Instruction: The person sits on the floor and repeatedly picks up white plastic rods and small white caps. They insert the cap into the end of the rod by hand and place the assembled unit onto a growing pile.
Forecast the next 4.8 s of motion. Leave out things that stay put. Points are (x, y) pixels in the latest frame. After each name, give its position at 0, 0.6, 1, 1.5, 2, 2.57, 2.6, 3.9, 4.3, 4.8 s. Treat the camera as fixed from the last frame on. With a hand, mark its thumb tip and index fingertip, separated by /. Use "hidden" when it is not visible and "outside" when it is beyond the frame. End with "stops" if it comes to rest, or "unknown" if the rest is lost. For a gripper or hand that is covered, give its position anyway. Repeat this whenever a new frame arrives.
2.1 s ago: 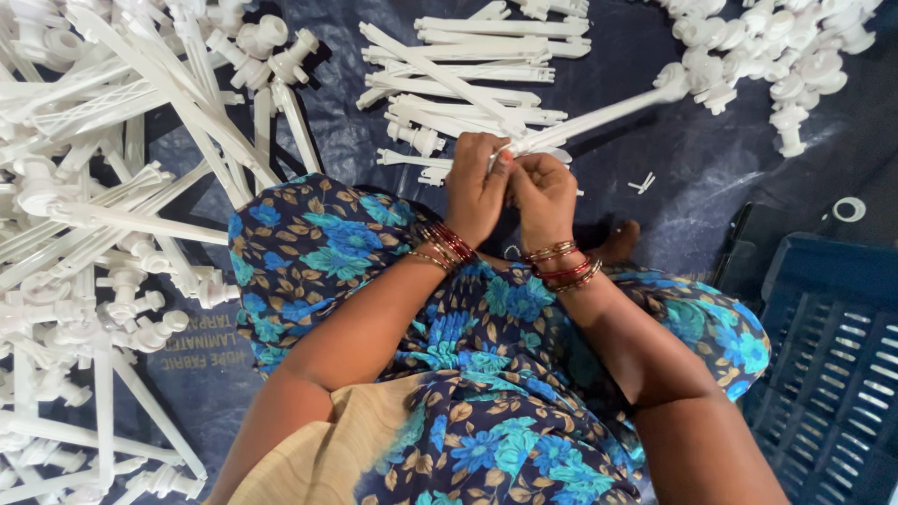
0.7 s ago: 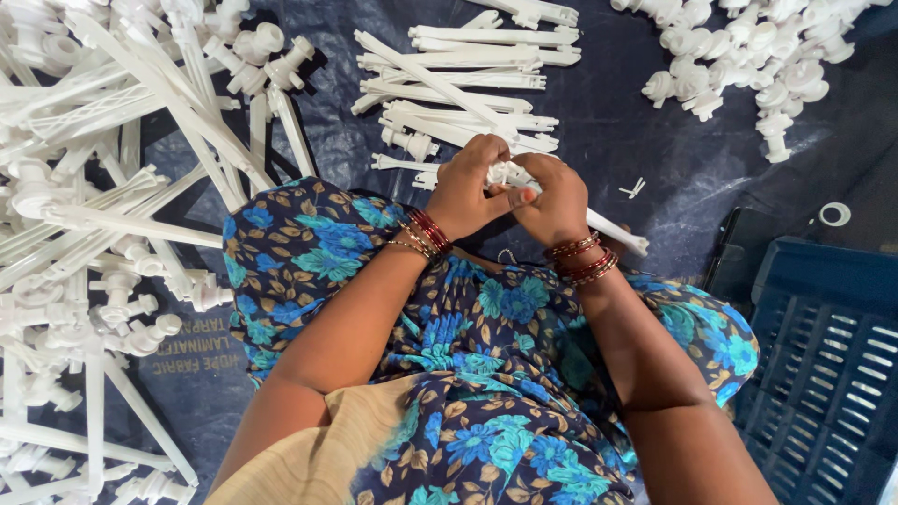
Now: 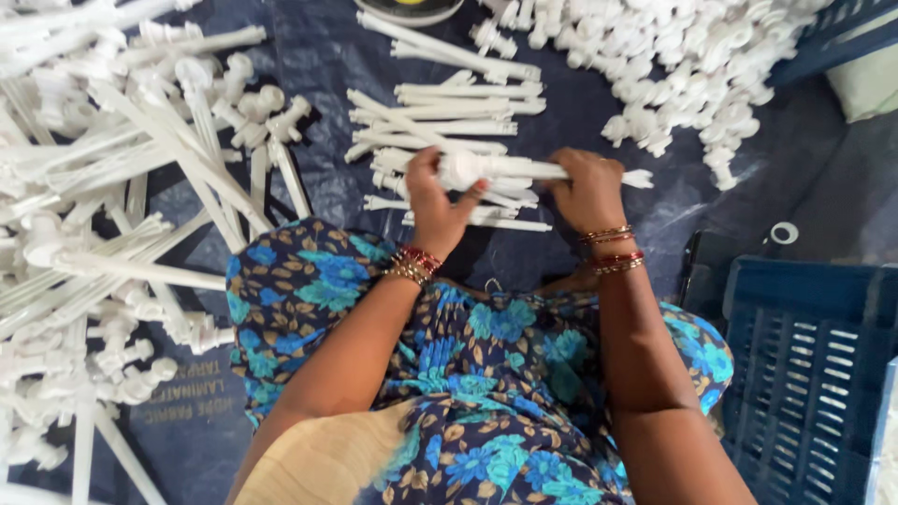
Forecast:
white plastic rod: (466, 60) (466, 60) (445, 38) (527, 160) (563, 177) (555, 205) (556, 208) (571, 210) (563, 210) (580, 206)
white plastic cap: (492, 38) outside (499, 83) (507, 202) (470, 209) (480, 202) (483, 204) (488, 214) (486, 211) (492, 217)
left hand: (475, 178)/(442, 155) (439, 169)/(428, 165) (442, 164)/(435, 164) (483, 186)/(504, 194) (494, 198)/(483, 185) (507, 213)/(496, 188) (508, 211)/(499, 186) (510, 220)/(507, 200) stops
right hand: (539, 172)/(546, 160) (486, 47)/(453, 21) (535, 96)/(511, 73) (535, 224)/(529, 198) (602, 192)/(590, 167) (527, 224)/(537, 190) (524, 224)/(530, 192) (520, 223)/(515, 197) (516, 222)/(514, 197) (525, 223)/(517, 201)

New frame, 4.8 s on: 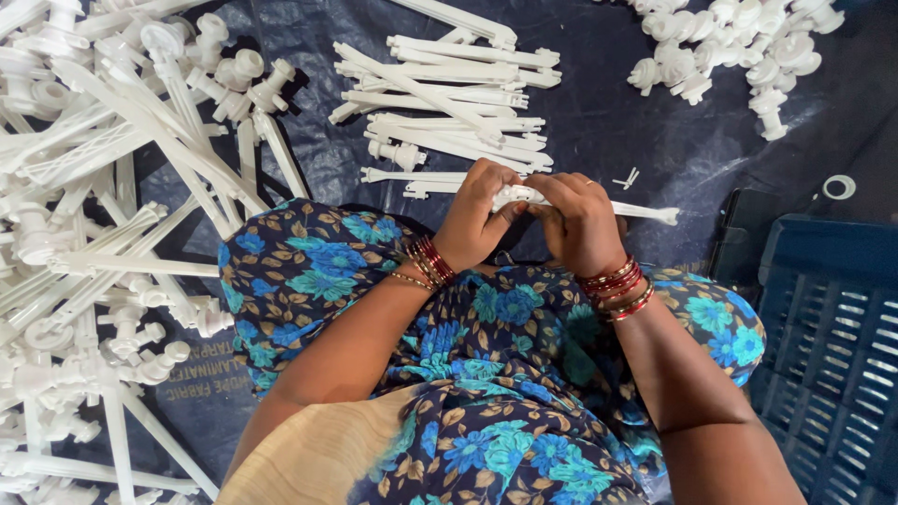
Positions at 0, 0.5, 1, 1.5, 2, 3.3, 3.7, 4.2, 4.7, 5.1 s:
white plastic rod: (596, 206) (616, 179) (567, 93) (582, 96) (591, 111) (579, 205) (567, 177) hidden hidden hidden
white plastic cap: (504, 198) (494, 187) (470, 186) (476, 194) (482, 196) hidden (469, 174) hidden hidden hidden
white plastic rod: (438, 10) (438, 10) (438, 10) (438, 10) (438, 10) (438, 10) (438, 10) (426, 13) (614, 19) (575, 53)
small white pin: (619, 182) (573, 181) (530, 179) (489, 178) hidden hidden hidden hidden hidden hidden
left hand: (524, 204)/(519, 180) (509, 181)/(506, 172) (458, 153)/(467, 156) (466, 163)/(472, 168) (476, 171)/(482, 173) (486, 172)/(487, 180) (477, 156)/(471, 161) (416, 146)/(419, 144) (423, 136)/(430, 140) (502, 156)/(477, 124)
right hand: (540, 205)/(530, 182) (537, 193)/(542, 157) (620, 171)/(624, 168) (502, 186)/(504, 173) (491, 186)/(497, 188) (495, 206)/(502, 182) (511, 188)/(517, 165) (467, 39)/(459, 12) (657, 53)/(660, 39) (618, 118)/(619, 112)

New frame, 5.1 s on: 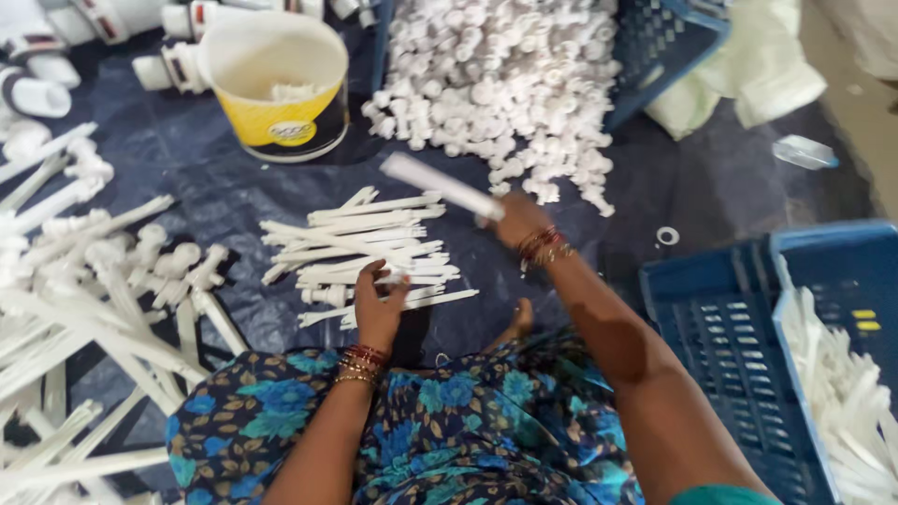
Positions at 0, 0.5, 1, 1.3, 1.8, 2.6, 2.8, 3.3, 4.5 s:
white plastic rod: (443, 187) (441, 231) (511, 279) (488, 286) (489, 302) (476, 295) (475, 295) (471, 297) (488, 278)
white plastic cap: (396, 275) (405, 295) (396, 302) (408, 296) (411, 306) (409, 302) (409, 302) (410, 306) hidden
left hand: (407, 278)/(380, 260) (416, 289)/(397, 277) (418, 299)/(408, 289) (424, 299)/(412, 272) (434, 307)/(419, 291) (425, 300)/(419, 285) (425, 302)/(419, 285) (425, 304)/(421, 288) (413, 295)/(413, 291)
right hand: (488, 224)/(487, 219) (476, 271)/(480, 245) (505, 280)/(512, 266) (458, 290)/(442, 262) (436, 306)/(427, 285) (432, 301)/(425, 282) (432, 301)/(423, 283) (433, 302)/(422, 286) (430, 298)/(420, 276)

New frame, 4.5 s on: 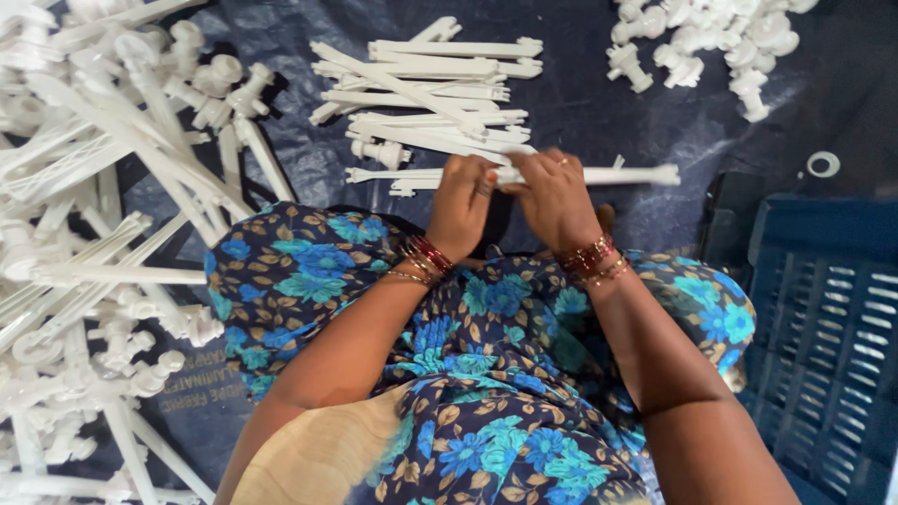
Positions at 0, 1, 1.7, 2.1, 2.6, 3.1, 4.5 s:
white plastic rod: (586, 175) (545, 89) (548, 92) (553, 84) (552, 86) (541, 94) (552, 182)
white plastic cap: hidden (452, 187) (452, 186) (451, 185) (450, 188) (447, 181) (454, 158)
small white pin: hidden hidden (606, 154) (551, 127) (505, 143) (451, 162) hidden
left hand: (489, 172)/(489, 168) (435, 152)/(448, 157) (434, 150)/(449, 154) (436, 154)/(448, 154) (436, 157)/(447, 160) (440, 162)/(447, 163) (476, 152)/(454, 147)
right hand: (507, 182)/(503, 151) (607, 131)/(611, 135) (614, 152)/(619, 156) (558, 142)/(554, 126) (451, 174)/(459, 166) (456, 172)/(461, 181) (472, 171)/(473, 156)

